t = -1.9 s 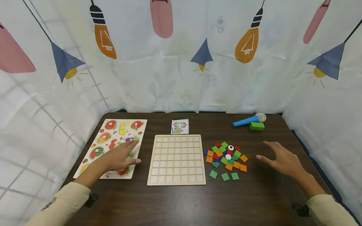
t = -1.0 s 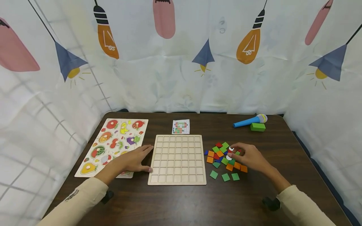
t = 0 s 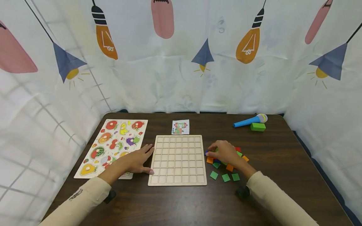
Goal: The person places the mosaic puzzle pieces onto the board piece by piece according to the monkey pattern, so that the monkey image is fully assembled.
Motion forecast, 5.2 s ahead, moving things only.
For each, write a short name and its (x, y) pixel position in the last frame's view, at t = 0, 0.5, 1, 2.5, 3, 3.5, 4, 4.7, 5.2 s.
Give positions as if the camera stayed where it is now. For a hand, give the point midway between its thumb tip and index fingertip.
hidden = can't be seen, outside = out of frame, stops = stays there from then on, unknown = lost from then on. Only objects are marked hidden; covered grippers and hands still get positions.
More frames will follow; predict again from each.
blue semicircle tile: (206, 153) (206, 152) (205, 151) (206, 150) (209, 147) (206, 146) (203, 146) (199, 147) (198, 147)
right hand: (202, 154) (201, 153) (199, 151) (198, 153) (201, 149) (199, 148) (196, 148) (192, 151) (192, 150)

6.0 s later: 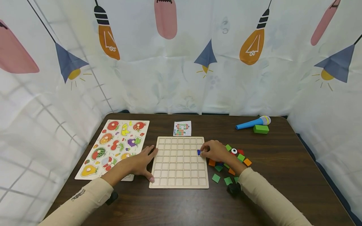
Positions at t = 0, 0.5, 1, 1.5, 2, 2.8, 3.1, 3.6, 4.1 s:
right hand: (195, 155) (194, 155) (198, 154) (206, 152) (209, 157) (207, 158) (207, 158) (206, 156) (204, 155)

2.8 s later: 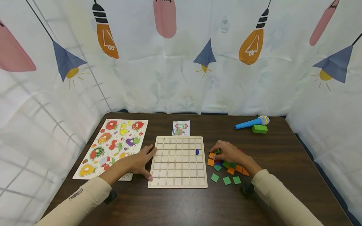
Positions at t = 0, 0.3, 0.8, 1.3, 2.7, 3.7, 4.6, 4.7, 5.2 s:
orange square tile: (212, 156) (212, 155) (212, 153) (211, 151) (198, 150) (193, 150) stops
right hand: (206, 157) (206, 157) (205, 155) (203, 154) (192, 152) (186, 152) (187, 152) (188, 153) (189, 153)

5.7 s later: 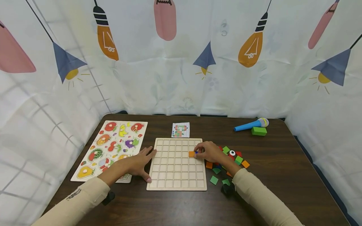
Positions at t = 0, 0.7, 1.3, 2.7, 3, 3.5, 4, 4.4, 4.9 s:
right hand: (188, 156) (193, 151) (216, 149) (234, 154) stops

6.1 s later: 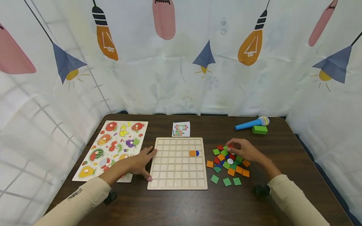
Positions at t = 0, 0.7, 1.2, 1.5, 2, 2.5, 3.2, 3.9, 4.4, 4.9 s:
red quarter-circle tile: (230, 146) (215, 147) (207, 148) (202, 146) (195, 146) (192, 147) stops
right hand: (222, 149) (207, 151) (200, 150) (195, 149) (188, 147) stops

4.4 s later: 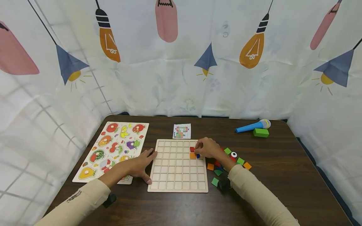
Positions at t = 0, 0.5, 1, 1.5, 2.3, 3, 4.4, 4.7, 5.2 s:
right hand: (190, 152) (189, 152) (197, 148) (216, 147) (224, 159) (215, 162) (211, 165) (210, 164) (206, 162)

